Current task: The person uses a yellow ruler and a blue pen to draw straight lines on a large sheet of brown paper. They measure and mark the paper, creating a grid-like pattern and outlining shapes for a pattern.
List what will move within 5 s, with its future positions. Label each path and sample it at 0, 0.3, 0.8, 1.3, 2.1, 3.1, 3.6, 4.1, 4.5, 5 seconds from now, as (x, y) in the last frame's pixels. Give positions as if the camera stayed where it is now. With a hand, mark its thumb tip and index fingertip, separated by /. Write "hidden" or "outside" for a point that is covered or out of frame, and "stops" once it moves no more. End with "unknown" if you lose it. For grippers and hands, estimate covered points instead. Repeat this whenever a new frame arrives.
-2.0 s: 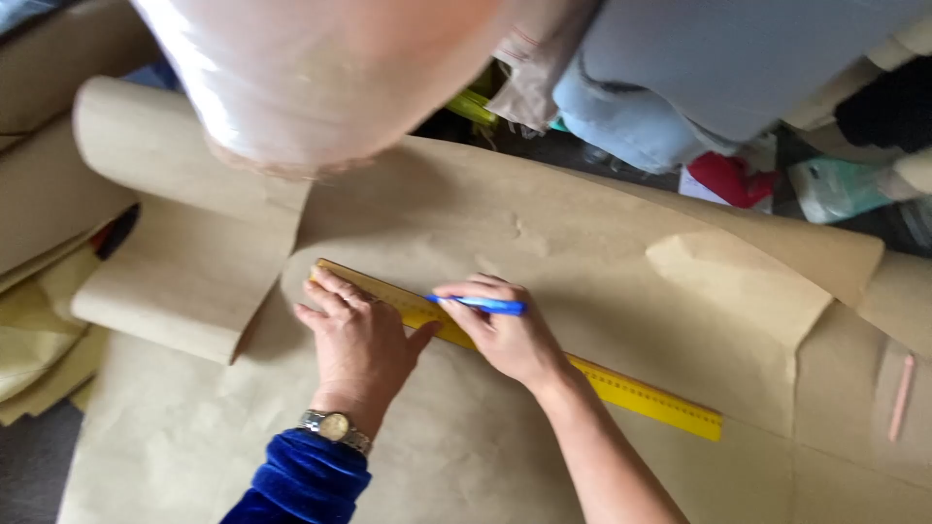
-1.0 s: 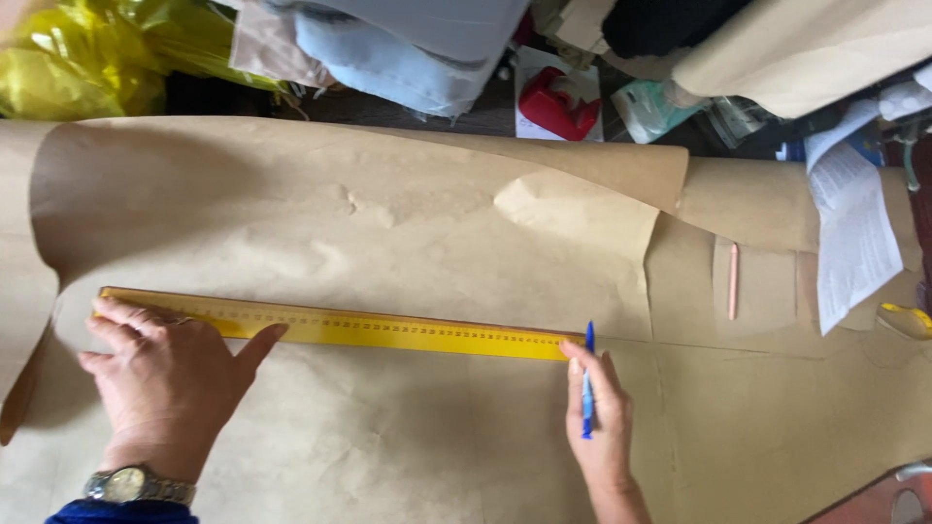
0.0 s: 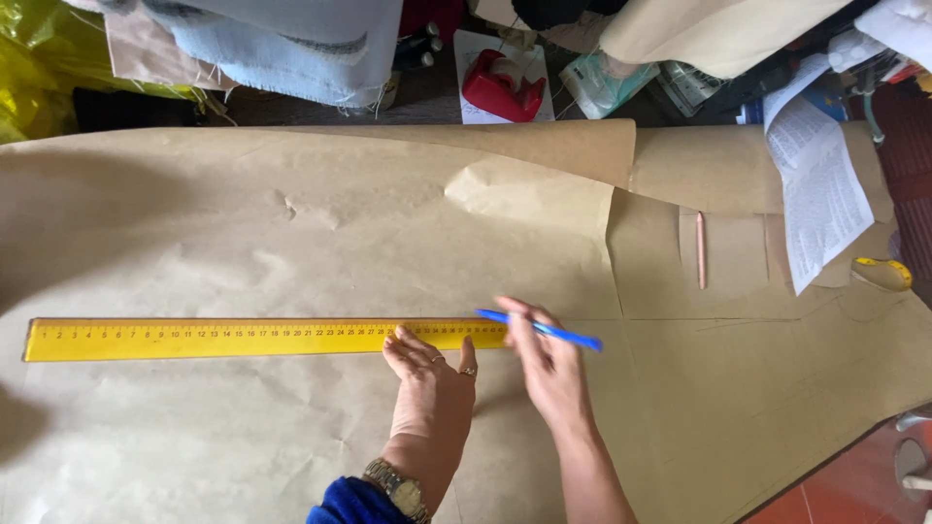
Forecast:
yellow ruler: (313, 336) (320, 336) (319, 338) (324, 339) (602, 393) (638, 349) (656, 344) stops
blue pen: (540, 329) (472, 302) (579, 306) (647, 329) (783, 398) (789, 384) (789, 374) stops
left hand: (452, 376)/(469, 341) (454, 382)/(463, 348) (461, 381)/(478, 336) (467, 407)/(477, 344) (666, 445)/(649, 395) (465, 364)/(451, 355) (502, 365)/(498, 346) stops
right hand: (519, 317)/(499, 303) (443, 303)/(437, 310) (549, 306)/(542, 312) (618, 321)/(610, 320) (769, 386)/(762, 370) (772, 376)/(787, 360) (771, 366)/(786, 350) stops

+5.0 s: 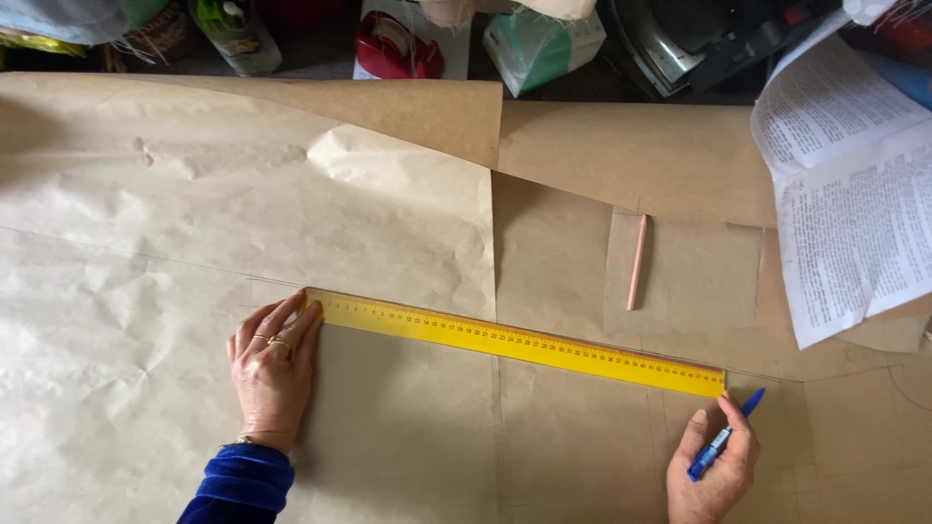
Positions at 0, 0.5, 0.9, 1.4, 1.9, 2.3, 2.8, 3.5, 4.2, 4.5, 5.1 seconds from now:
yellow ruler: (517, 344) (497, 339) (492, 339) (485, 337) (489, 339) (503, 341) (512, 340) (504, 339) (514, 344) (508, 341) (492, 340)
blue pen: (725, 434) (721, 433) (718, 433) (719, 432) (719, 432) (718, 432) (718, 430) (719, 432) (411, 291) (372, 280) (580, 322)
left hand: (312, 321)/(316, 307) (306, 314)/(308, 307) (301, 316)/(305, 307) (294, 327)/(296, 314) (300, 321)/(300, 309) (308, 316)/(310, 309) (309, 317)/(312, 308) (400, 362)/(401, 325) (473, 428)/(432, 329) (475, 426)/(437, 353) (474, 424)/(476, 333)
right hand: (700, 416)/(722, 402) (703, 414)/(722, 400) (698, 414)/(717, 400) (696, 414)/(717, 399) (697, 413)/(715, 398) (702, 414)/(715, 401) (697, 411)/(714, 402) (703, 413)/(715, 401) (384, 295)/(375, 283) (343, 287)/(343, 285) (548, 326)/(536, 323)

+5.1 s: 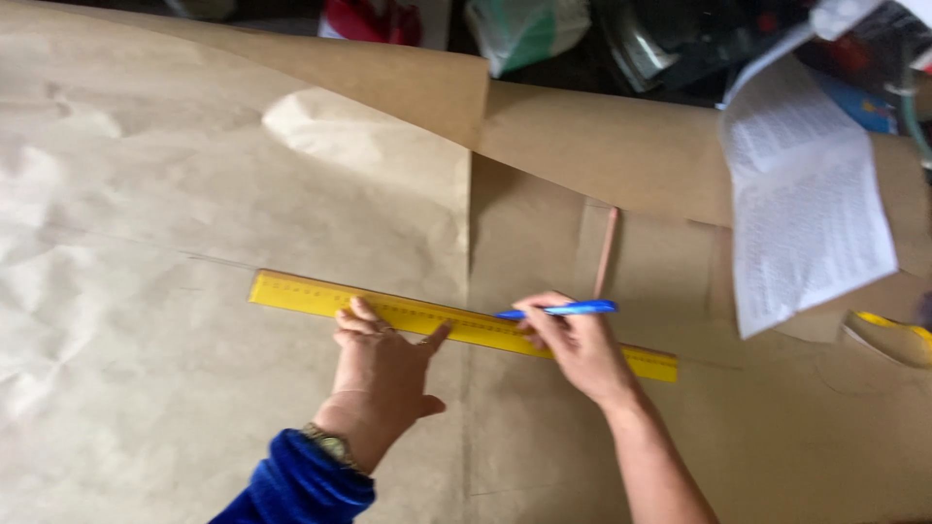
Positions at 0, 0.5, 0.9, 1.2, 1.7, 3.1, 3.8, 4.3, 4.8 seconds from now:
yellow ruler: (466, 326) (453, 323) (451, 322) (451, 321) (454, 323) (442, 367) (592, 404) (588, 421) (547, 394)
blue pen: (558, 310) (623, 327) (623, 325) (705, 343) (750, 489) (852, 472) (744, 456) (783, 418) (865, 363)
left hand: (446, 411)/(449, 319) (454, 399)/(448, 320) (508, 417)/(529, 329) (510, 414)/(530, 326) (502, 409)/(527, 322) (494, 374)/(491, 361) (558, 436)/(534, 401) (566, 416)/(568, 412) (552, 394)/(558, 407)
right hand: (527, 313)/(514, 310) (598, 325)/(582, 324) (596, 324)/(584, 328) (673, 342)/(659, 345) (718, 468)/(703, 468) (838, 445)/(810, 423) (718, 462)/(734, 431) (772, 402)/(757, 403) (848, 356)/(827, 345)

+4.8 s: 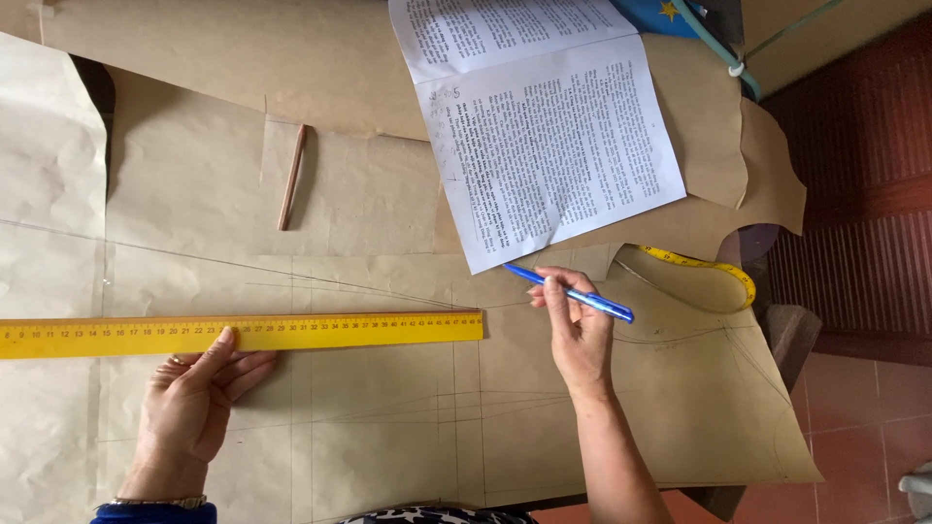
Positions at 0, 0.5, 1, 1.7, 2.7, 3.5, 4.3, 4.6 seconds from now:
yellow ruler: (218, 335) (231, 336) (230, 328) (234, 310) (236, 293) (238, 291) (240, 286) (239, 284)
blue pen: (571, 293) (550, 307) (538, 311) (535, 309) (518, 309) (513, 309) (491, 312) (480, 309)
left hand: (230, 336)/(236, 349) (241, 339)/(247, 346) (236, 327)/(246, 338) (238, 310)/(246, 312) (246, 293)/(251, 299) (248, 291)/(252, 297) (248, 285)/(257, 291) (250, 284)/(258, 288)
right hand: (549, 283)/(539, 274) (523, 305)/(517, 301) (515, 308)/(508, 309) (512, 307)/(506, 308) (495, 307)/(489, 308) (490, 307)/(484, 308) (467, 309)/(462, 308) (453, 305)/(448, 307)

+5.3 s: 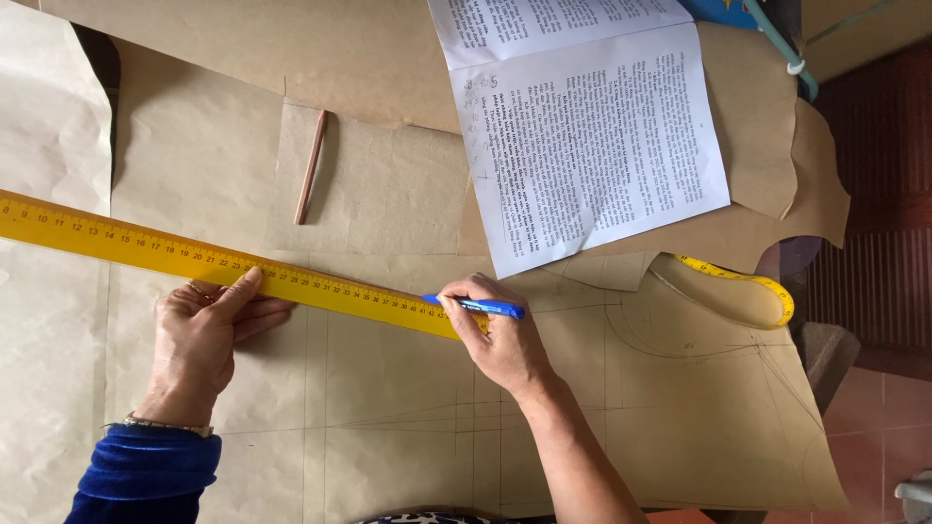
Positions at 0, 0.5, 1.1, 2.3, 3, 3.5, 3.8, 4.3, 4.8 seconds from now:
yellow ruler: (250, 272) (249, 278) (189, 274) stops
blue pen: (473, 304) (536, 305) (504, 307) (495, 310) (478, 312) (446, 302) (436, 297) (452, 298) (450, 300)
left hand: (262, 273)/(266, 277) (257, 279)/(272, 287) (188, 274)/(206, 282) (186, 269)/(203, 274) (190, 266)/(205, 274) stops
right hand: (448, 302)/(442, 303) (503, 298)/(498, 299) (484, 300)/(476, 299) (475, 305)/(468, 303) (456, 309)/(450, 303) (424, 298)/(417, 297) (413, 294)/(408, 295) (431, 293)/(423, 296) (429, 294)/(423, 297)

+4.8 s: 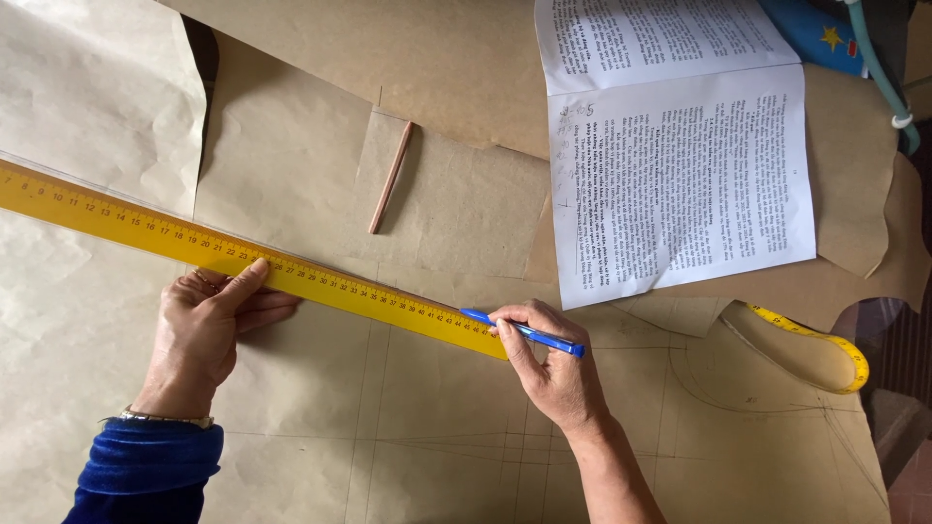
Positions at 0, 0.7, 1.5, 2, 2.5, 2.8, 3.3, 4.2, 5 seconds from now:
yellow ruler: (261, 266) (264, 267) (261, 287) (260, 425) (279, 456) (238, 508) (236, 523) outside outside
blue pen: (523, 330) (450, 307) (532, 333) (494, 377) (464, 411) (453, 492) (459, 510) (451, 511) (447, 518)
left hand: (267, 265)/(276, 270) (270, 266)/(280, 273) (264, 286)/(289, 293) (271, 424)/(299, 420) (269, 481)/(299, 474) (255, 508)/(280, 511) (253, 515)/(279, 522) outside outside
right hand: (503, 322)/(494, 324) (432, 304)/(422, 300) (502, 330)/(522, 350) unknown

